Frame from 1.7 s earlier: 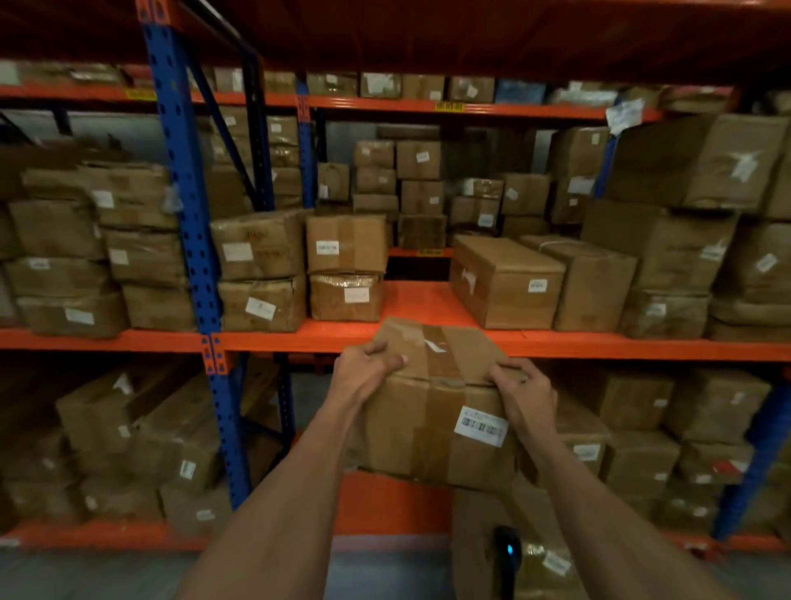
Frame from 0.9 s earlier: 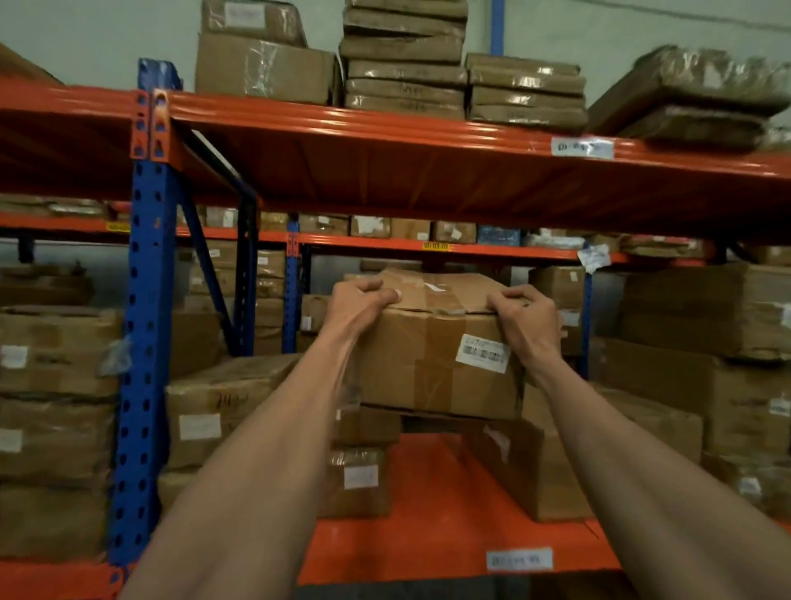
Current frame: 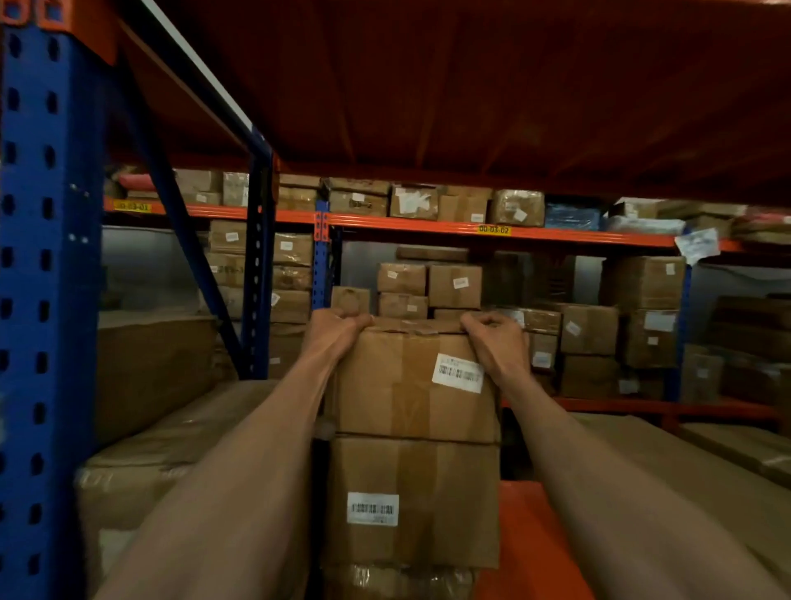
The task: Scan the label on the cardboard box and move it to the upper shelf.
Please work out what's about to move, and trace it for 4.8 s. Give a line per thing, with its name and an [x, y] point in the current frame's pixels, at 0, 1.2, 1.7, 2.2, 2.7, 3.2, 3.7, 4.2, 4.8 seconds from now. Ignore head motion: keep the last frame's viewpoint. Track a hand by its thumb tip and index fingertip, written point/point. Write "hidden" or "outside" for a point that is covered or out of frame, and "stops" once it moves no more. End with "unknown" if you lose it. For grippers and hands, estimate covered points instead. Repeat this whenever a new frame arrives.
brown taped cardboard box with barcode label: [415, 381] [414, 384] [451, 413] hidden hidden hidden hidden hidden hidden
left hand: [373, 314]/[363, 315] [396, 424]/[355, 371] outside unknown
right hand: [461, 316]/[463, 329] [464, 416]/[475, 361] outside unknown

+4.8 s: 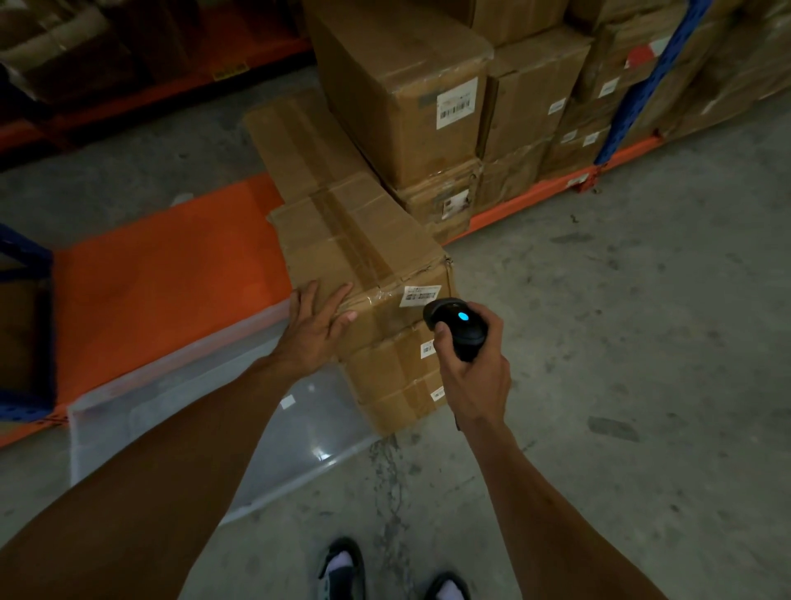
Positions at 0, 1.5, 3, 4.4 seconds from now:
flat cardboard box with slanted barcode label: [362, 256] [329, 280] [331, 282] [339, 273]
black handheld barcode scanner: [459, 332] [404, 308] [317, 505] [317, 505]
left hand: [348, 313]/[347, 284] [268, 354]/[268, 303] [261, 304]/[253, 292] [272, 301]/[264, 279]
right hand: [439, 328]/[466, 306] [393, 317]/[419, 288] [333, 293]/[370, 268] [344, 285]/[374, 253]

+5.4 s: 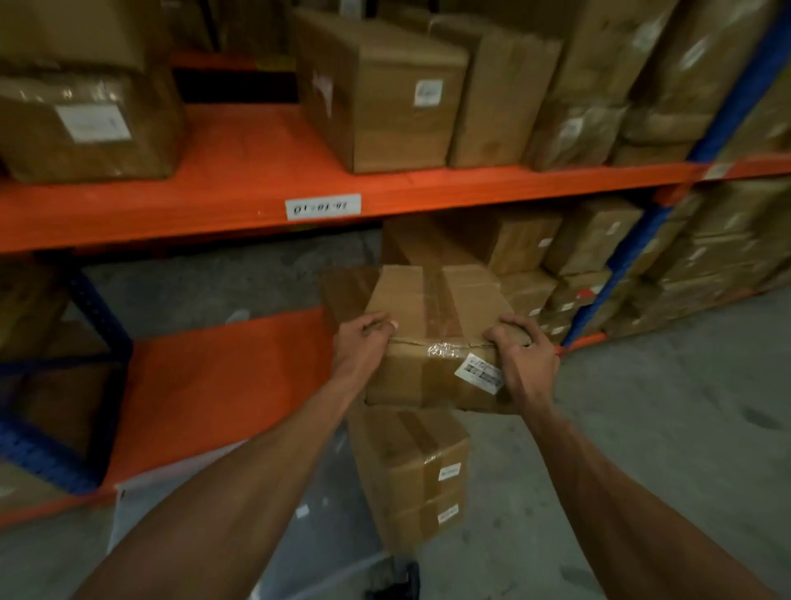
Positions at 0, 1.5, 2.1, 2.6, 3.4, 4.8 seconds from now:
flat cardboard box with slanted barcode label: [439, 338] [213, 68] [230, 113] [233, 110] [233, 122] hidden
left hand: [397, 323]/[393, 313] [144, 57]/[143, 45] [193, 121]/[190, 113] [193, 113]/[191, 106] [189, 113]/[174, 112] [417, 497]/[399, 454]
right hand: [489, 330]/[496, 318] [280, 44]/[286, 39] [274, 111]/[278, 110] [272, 107]/[277, 101] [273, 115]/[293, 112] [407, 593]/[431, 577]

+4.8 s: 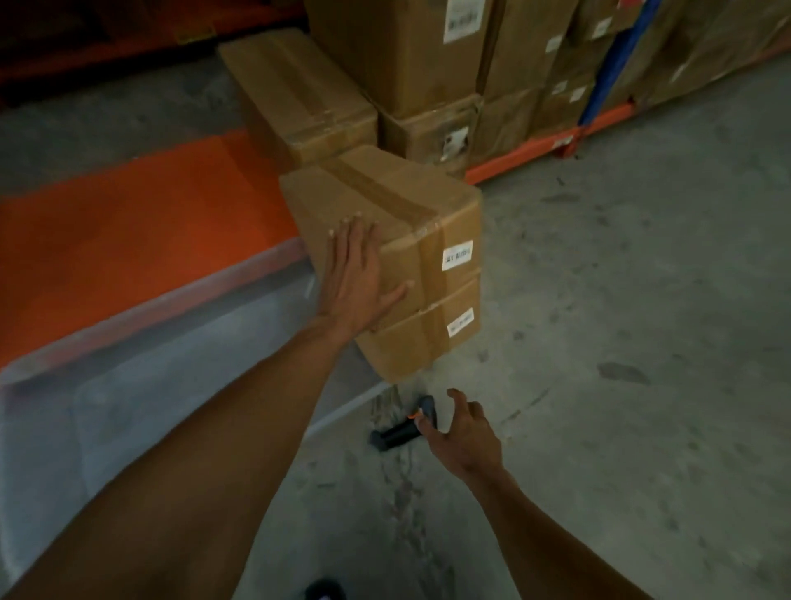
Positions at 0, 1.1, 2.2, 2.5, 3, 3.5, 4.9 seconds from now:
taped cardboard box with handwriting and barcode label: [395, 229] [395, 229] [395, 229] [395, 229] [395, 229] [395, 229] [344, 255]
black handheld barcode scanner: [405, 427] [405, 431] [470, 375] [474, 342] [483, 335] [500, 322] [494, 330]
left hand: [411, 281]/[371, 223] [413, 282]/[382, 234] [413, 286]/[381, 236] [412, 283]/[384, 232] [417, 284]/[399, 234] [422, 283]/[399, 233] [338, 303]/[316, 252]
right hand: [418, 416]/[449, 394] [408, 417]/[431, 417] [461, 358]/[479, 341] [466, 313]/[481, 290] [492, 289]/[489, 280] [491, 285]/[495, 274] [475, 302]/[490, 283]

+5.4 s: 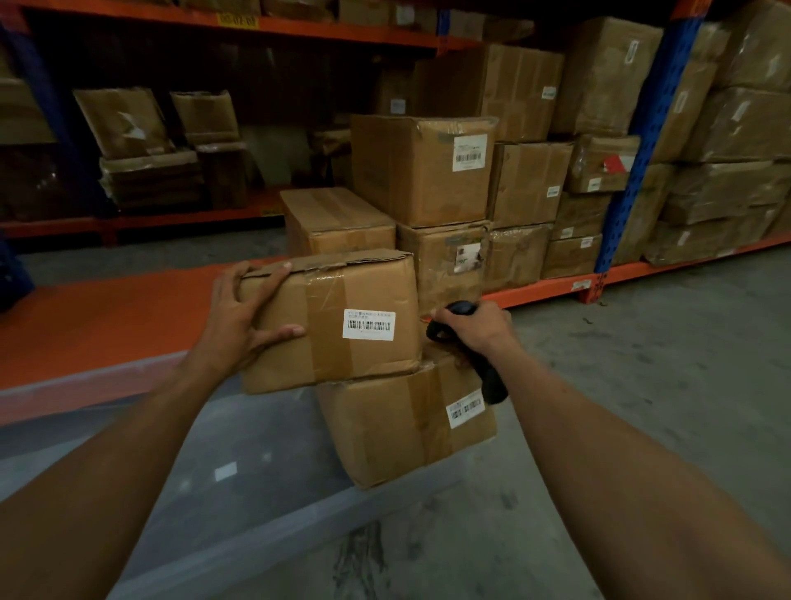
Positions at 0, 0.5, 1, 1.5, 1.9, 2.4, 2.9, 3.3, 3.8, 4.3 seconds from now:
taped cardboard box with handwriting and barcode label: [331, 322] [332, 320] [334, 319] [340, 321] [342, 322] [312, 238] outside outside outside outside
black handheld barcode scanner: [470, 346] [451, 328] stops
left hand: [298, 330]/[287, 264] [297, 329]/[288, 265] [299, 327]/[287, 265] [274, 267]/[236, 239] [274, 264]/[252, 249] [212, 115]/[183, 105] outside unknown
right hand: [429, 311]/[461, 322] [424, 307]/[445, 304] [425, 241]/[437, 242] [363, 249]/[390, 249] [366, 251]/[404, 242] [365, 120]/[382, 101] outside unknown

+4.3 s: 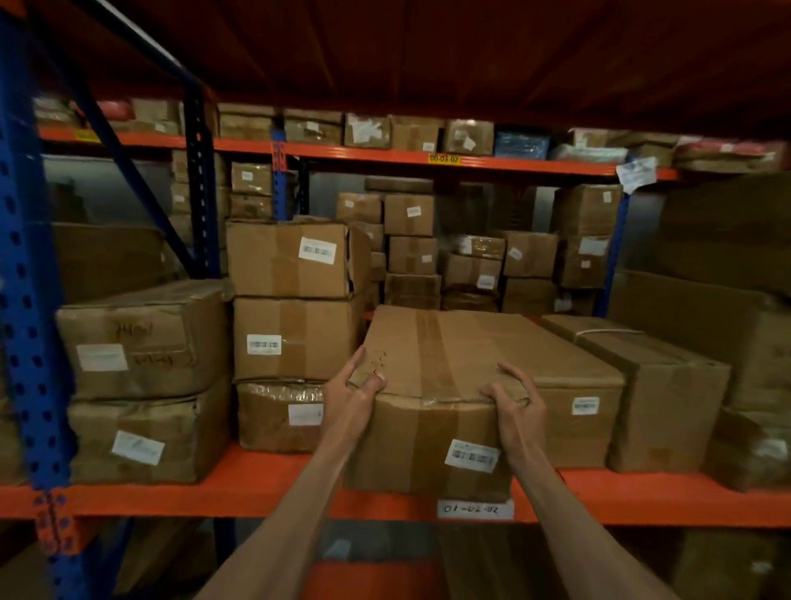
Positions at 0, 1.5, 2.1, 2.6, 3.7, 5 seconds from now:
taped cardboard box with handwriting and barcode label: [433, 402] [419, 371] [408, 388] [408, 388] hidden hidden
left hand: [383, 375]/[365, 348] [388, 342]/[366, 339] [492, 591]/[458, 564] outside outside outside
right hand: [480, 384]/[492, 363] [469, 347]/[491, 352] [580, 580]/[581, 559] outside outside outside

